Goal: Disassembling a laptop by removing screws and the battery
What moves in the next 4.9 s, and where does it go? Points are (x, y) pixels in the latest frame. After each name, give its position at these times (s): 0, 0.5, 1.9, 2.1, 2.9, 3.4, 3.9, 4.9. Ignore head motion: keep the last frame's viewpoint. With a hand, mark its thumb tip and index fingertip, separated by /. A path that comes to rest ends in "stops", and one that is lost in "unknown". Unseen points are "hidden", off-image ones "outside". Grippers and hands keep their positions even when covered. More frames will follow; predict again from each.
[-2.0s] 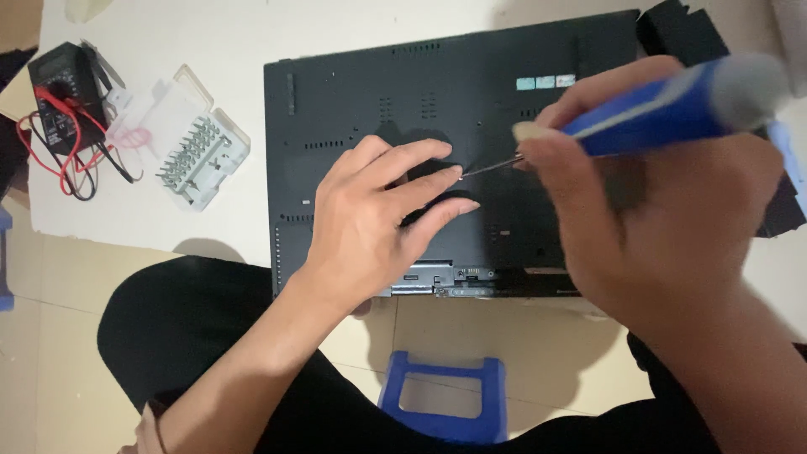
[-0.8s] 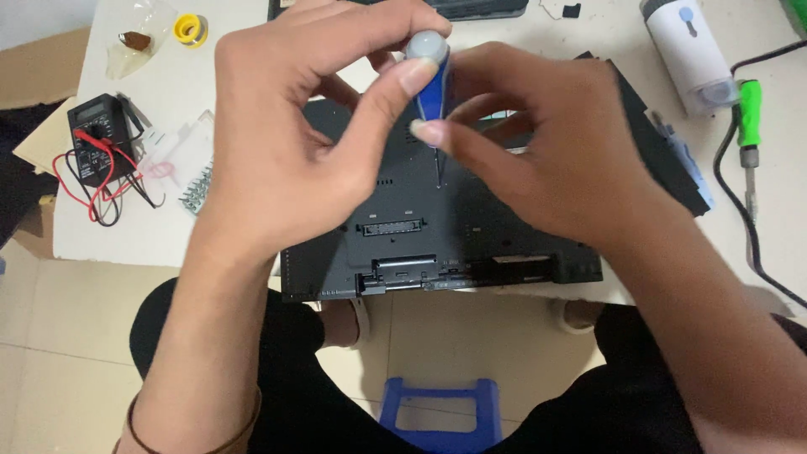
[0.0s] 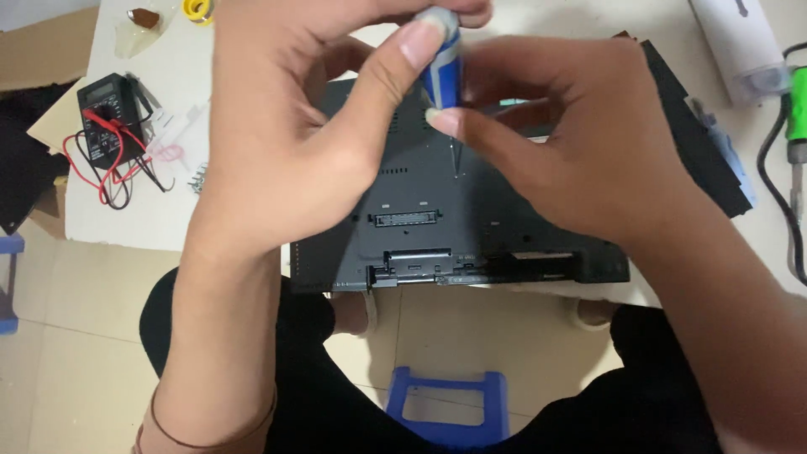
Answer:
blue-handled screwdriver: (445, 91) (456, 93) (461, 84) (462, 92) (466, 95) (453, 93) (462, 103) (450, 102)
left hand: (428, 12)/(476, 16) (464, 23)/(454, 56) (495, 34)/(504, 24) (471, 26)/(475, 33) (473, 37)/(482, 47) (458, 40)/(467, 5) (491, 40)/(479, 6) (466, 36)/(459, 40)
right hand: (440, 119)/(437, 76) (430, 126)/(444, 54) (442, 99)/(458, 87) (442, 105)/(478, 93) (438, 118)/(443, 81) (440, 120)/(459, 77) (445, 92)/(480, 114) (435, 122)/(443, 80)

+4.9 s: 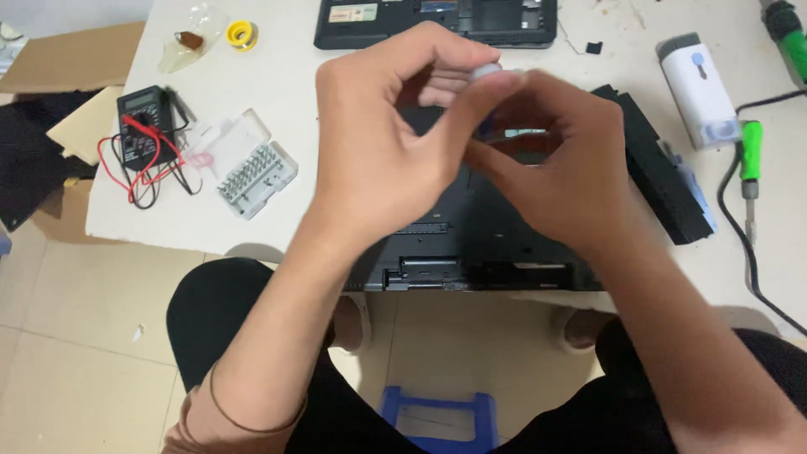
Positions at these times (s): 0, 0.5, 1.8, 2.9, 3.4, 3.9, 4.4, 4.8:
blue-handled screwdriver: (483, 124) (485, 111) (479, 127) (579, 90) (550, 106) (540, 115) (539, 107) (542, 105)
left hand: (509, 76)/(499, 79) (538, 93)/(517, 71) (498, 88)/(517, 76) (472, 217)/(468, 180) (467, 220)/(465, 195) (469, 225)/(465, 207) stops
right hand: (464, 140)/(473, 109) (479, 125)/(492, 140) (472, 150)/(475, 115) (583, 47)/(619, 36) (547, 64)/(573, 52) (540, 79)/(560, 68) (516, 85)/(558, 68) (516, 89)/(554, 64)

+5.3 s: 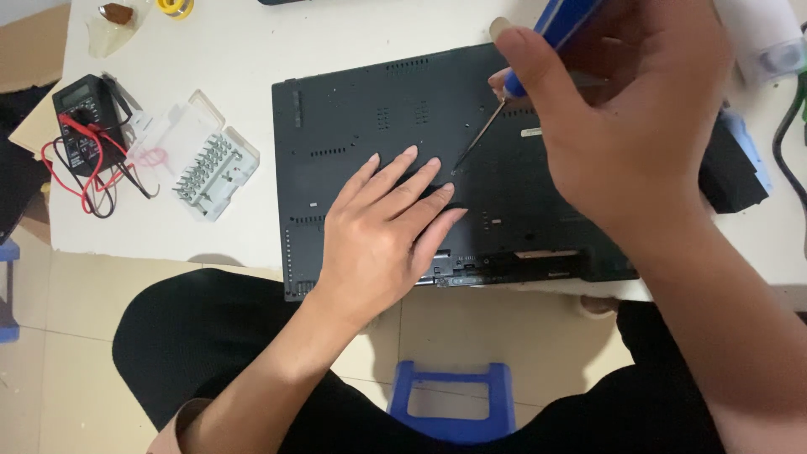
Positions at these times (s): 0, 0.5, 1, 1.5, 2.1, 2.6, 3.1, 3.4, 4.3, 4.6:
blue-handled screwdriver: (535, 58) (524, 58) (521, 68) (457, 94) (443, 103) (450, 104) (454, 104) (464, 94) (460, 76) (460, 83)
left hand: (458, 210)/(452, 193) (454, 207)/(445, 191) (469, 188)/(456, 164) (465, 159)/(455, 174) (448, 160)/(455, 168) (448, 161)/(457, 169) (449, 160)/(459, 170) (445, 161)/(463, 169) stops
right hand: (501, 32)/outside (472, 65)/(542, 28) (456, 94)/(541, 39) (439, 78)/outside (397, 84)/(434, 31) (404, 105)/(457, 58) (456, 81)/(448, 58) (403, 73)/(502, 45) (395, 38)/(510, 41) (446, 97)/(436, 25)

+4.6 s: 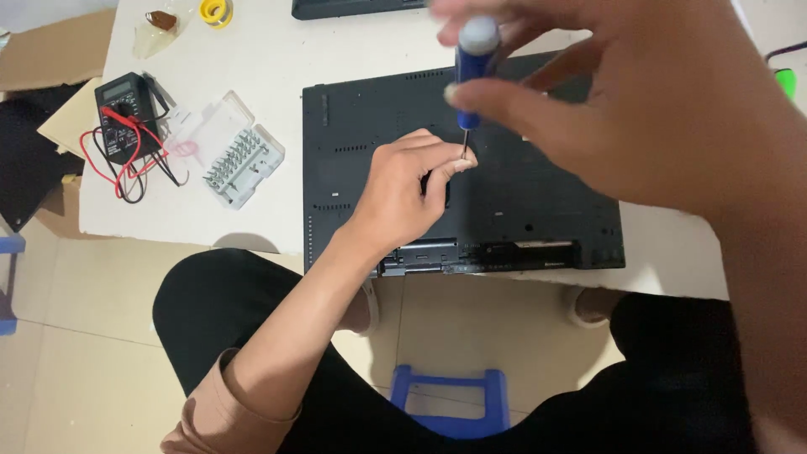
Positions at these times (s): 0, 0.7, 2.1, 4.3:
blue-handled screwdriver: (472, 86) (476, 96) (492, 95) (560, 98)
left hand: (453, 156)/(472, 167) (479, 164)/(454, 176) (468, 160)/(475, 165) (485, 232)/(441, 124)
right hand: (463, 90)/(458, 34) (415, 80)/(525, 91) (478, 102)/(478, 43) (597, 42)/(548, 41)

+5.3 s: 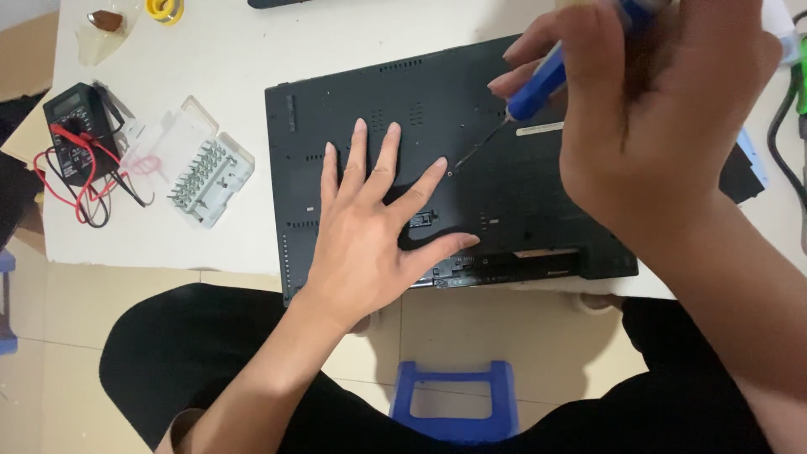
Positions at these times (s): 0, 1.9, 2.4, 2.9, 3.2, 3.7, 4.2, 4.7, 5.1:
blue-handled screwdriver: (545, 82) (447, 112) (461, 105) (454, 114) (435, 117) (484, 104) (706, 145) (667, 220) (667, 217)
left hand: (469, 242)/(447, 165) (459, 154)/(437, 164) (467, 154)/(441, 160) (468, 155)/(438, 174) (453, 158)/(447, 164) (447, 166)/(460, 141) (451, 300)/(444, 184) (320, 228)/(277, 184) (309, 221)/(276, 186)

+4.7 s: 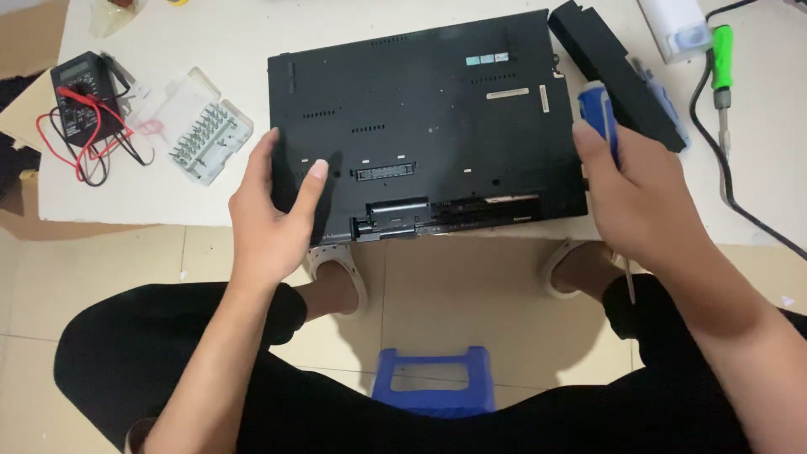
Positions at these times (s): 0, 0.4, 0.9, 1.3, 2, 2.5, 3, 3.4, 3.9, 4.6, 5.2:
blue-handled screwdriver: (609, 161) (609, 160) (589, 134) (593, 119) (620, 136) (570, 193) (555, 213) (573, 199) (568, 211) (581, 220) (579, 193)
black Lenovo laptop: (426, 129) (425, 129) (426, 131) (427, 133) (412, 147) (340, 141) (326, 145) (340, 142) (338, 167) (350, 174) (345, 153)
left hand: (318, 167)/(279, 133) (308, 159)/(279, 132) (320, 157)/(282, 188) (293, 139)/(308, 166) (160, 112)/(238, 110) (86, 47)/(198, 51) (44, 14)/(196, 41) outside/(173, 41) outside/(141, 45) outside/(153, 60) outside/(167, 66)
right hand: (584, 124)/(604, 180) (588, 123)/(610, 181) (528, 117)/(586, 144) (536, 101)/(563, 137) (566, 123)/(569, 136) (529, 148)/(524, 165) (523, 165)/(489, 171) (529, 150)/(516, 182) (515, 166)/(526, 199) (534, 182)/(535, 210) (547, 149)/(557, 193)

